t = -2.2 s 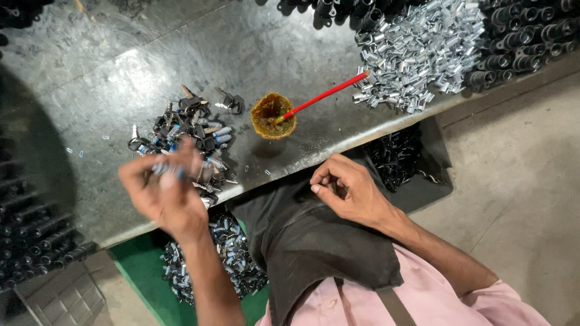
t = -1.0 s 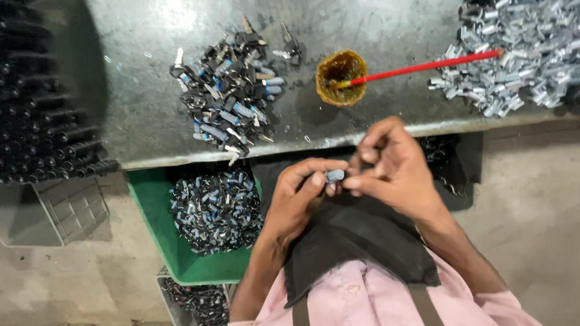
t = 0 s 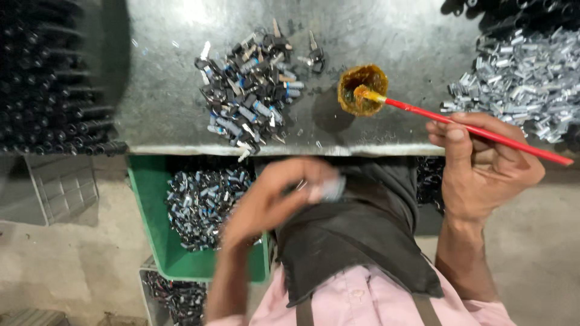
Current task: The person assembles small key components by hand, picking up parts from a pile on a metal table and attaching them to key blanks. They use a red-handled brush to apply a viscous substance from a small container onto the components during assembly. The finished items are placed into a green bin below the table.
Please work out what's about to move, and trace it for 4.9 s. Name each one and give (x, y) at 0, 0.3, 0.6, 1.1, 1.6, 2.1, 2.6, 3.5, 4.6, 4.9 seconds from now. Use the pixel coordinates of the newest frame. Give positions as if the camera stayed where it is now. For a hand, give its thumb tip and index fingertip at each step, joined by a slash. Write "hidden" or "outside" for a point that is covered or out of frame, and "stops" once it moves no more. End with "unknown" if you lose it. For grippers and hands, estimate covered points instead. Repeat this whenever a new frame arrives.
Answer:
red-handled brush: (467, 128) (440, 88) stops
bunch of black-headed keys: (400, 158) (405, 154) (383, 166) (353, 183) (359, 182) (362, 181) (366, 175) (359, 185) (352, 186) (350, 188)
key with blue-grey lock cylinder: hidden hidden hidden hidden (281, 20) (312, 140) stops
left hand: (330, 194)/(335, 175) (295, 85)/(303, 71) (301, 64)/(304, 50) (281, 43)/(269, 31) (278, 13)/(277, 25) (291, 34)/(297, 15) (302, 117)/(315, 100) (242, 41)/(240, 17) (263, 131)/(244, 98) (190, 99)/(177, 71)
right hand: (458, 119)/(464, 112) (382, 148)/(375, 137) (363, 163)/(342, 159) (355, 171)/(335, 171) (360, 172)/(339, 170) (361, 174)/(345, 170) (379, 156)/(343, 155) (366, 171)/(344, 169) (356, 175)/(338, 172) (354, 176)/(336, 173)

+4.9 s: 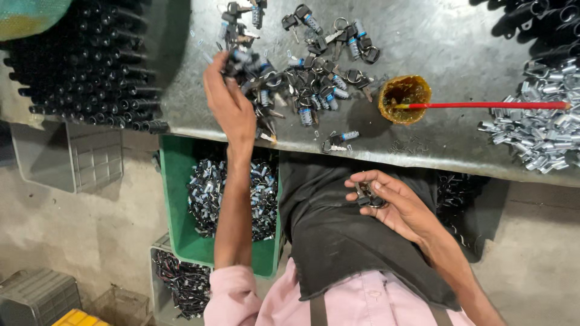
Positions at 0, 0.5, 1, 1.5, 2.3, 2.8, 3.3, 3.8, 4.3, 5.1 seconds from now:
bunch of black-headed keys: (369, 196) (368, 197) (368, 195) (370, 195) (372, 193) (347, 186) (360, 195) (365, 194) (365, 193) (369, 193)
left hand: (231, 86)/(227, 58) (254, 115)/(231, 97) (288, 106)/(281, 84) (287, 89)/(287, 72) (290, 87)/(281, 65) (322, 195)/(326, 176) (276, 95)/(270, 91) (299, 107)/(293, 92) (270, 97)/(268, 89) (288, 103)/(294, 93)
right hand: (375, 185)/(356, 180) (375, 184)/(356, 178) (374, 182)/(355, 178) (376, 183)/(358, 177) (380, 182)/(360, 176) (373, 162)/(337, 162) (359, 179)/(342, 185) (365, 177)/(350, 180) (366, 178)/(350, 179) (372, 177)/(356, 178)

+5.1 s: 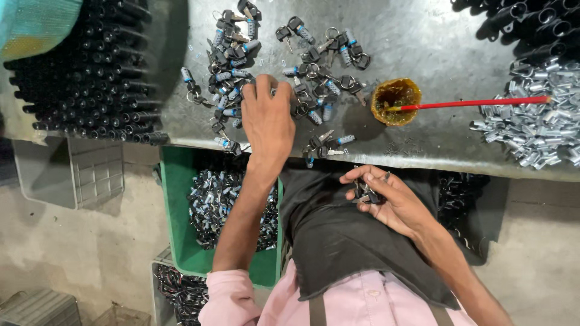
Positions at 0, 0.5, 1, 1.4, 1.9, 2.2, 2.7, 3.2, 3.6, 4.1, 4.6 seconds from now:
left hand: (285, 106)/(291, 95) (301, 96)/(300, 80) (275, 63)/(278, 41) (309, 70)/(306, 63) (276, 61)/(273, 44) (252, 85)/(251, 72) (319, 113)/(311, 102) (272, 86)/(269, 78) (274, 123)/(274, 108) (318, 106)/(317, 93) (286, 88)/(291, 81)

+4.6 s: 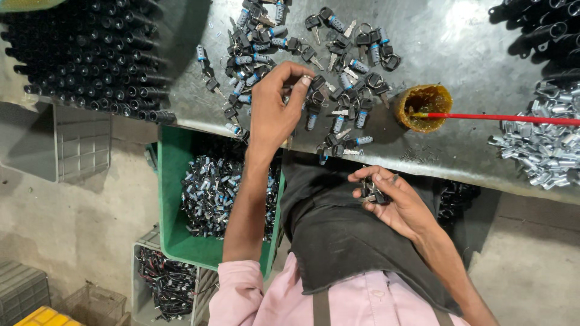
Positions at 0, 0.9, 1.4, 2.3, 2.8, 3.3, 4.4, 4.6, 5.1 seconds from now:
bunch of black-headed keys: (374, 190) (374, 188) (374, 187) (376, 189) (377, 190) (377, 189) (368, 187) (355, 181) (356, 197)
left hand: (305, 81)/(311, 74) (233, 64)/(231, 41) (256, 41)/(257, 23) (263, 30)/(261, 28) (260, 52)/(256, 43) (281, 54)/(282, 42) (269, 84)/(267, 77) (332, 172)/(335, 161) (242, 120)/(233, 103)
right hand: (377, 175)/(361, 175) (376, 172)/(360, 172) (378, 172)/(361, 172) (380, 173)/(363, 172) (380, 174)/(363, 173) (380, 173)/(364, 173) (371, 171)/(351, 172) (385, 156)/(347, 158) (352, 174)/(335, 179)

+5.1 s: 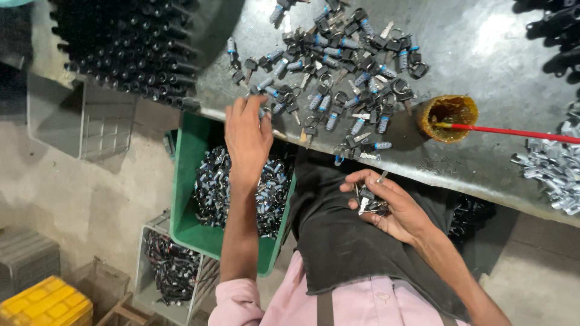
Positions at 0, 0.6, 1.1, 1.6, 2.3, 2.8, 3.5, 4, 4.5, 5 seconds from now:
key with blue-grey lock cylinder: hidden hidden hidden hidden hidden hidden hidden hidden (359, 142) (363, 170)
left hand: (266, 114)/(260, 96) (283, 64)/(281, 55) (269, 110)/(256, 109) (241, 76)/(240, 65) (268, 67)/(266, 53) (261, 59)/(259, 30) (328, 55)/(324, 20) (322, 104)/(323, 69) (361, 148)/(361, 139) (368, 170)/(376, 163)
right hand: (370, 178)/(352, 181) (379, 179)/(359, 179) (377, 177)/(358, 178) (384, 179)/(364, 178) unknown

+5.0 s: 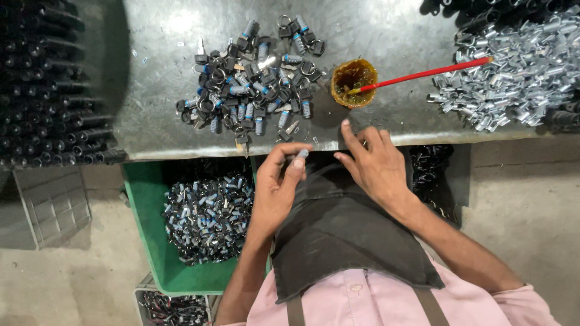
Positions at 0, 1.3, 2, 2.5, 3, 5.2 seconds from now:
red-handled brush: (420, 75) (420, 75) (419, 84) (423, 94) (426, 76) (426, 76)
key with blue-grey lock cylinder: (298, 160) (320, 160) (323, 122) (309, 145) hidden hidden
left hand: (302, 159)/(309, 148) (315, 163)/(321, 155) (315, 119)/(322, 113) (317, 155)/(327, 139) (312, 108)/(297, 105) (306, 170)/(320, 170)
right hand: (340, 157)/(344, 125) (329, 164)/(332, 159) (412, 87)/(415, 80) (409, 105)/(408, 98) (345, 150)/(349, 124) unknown

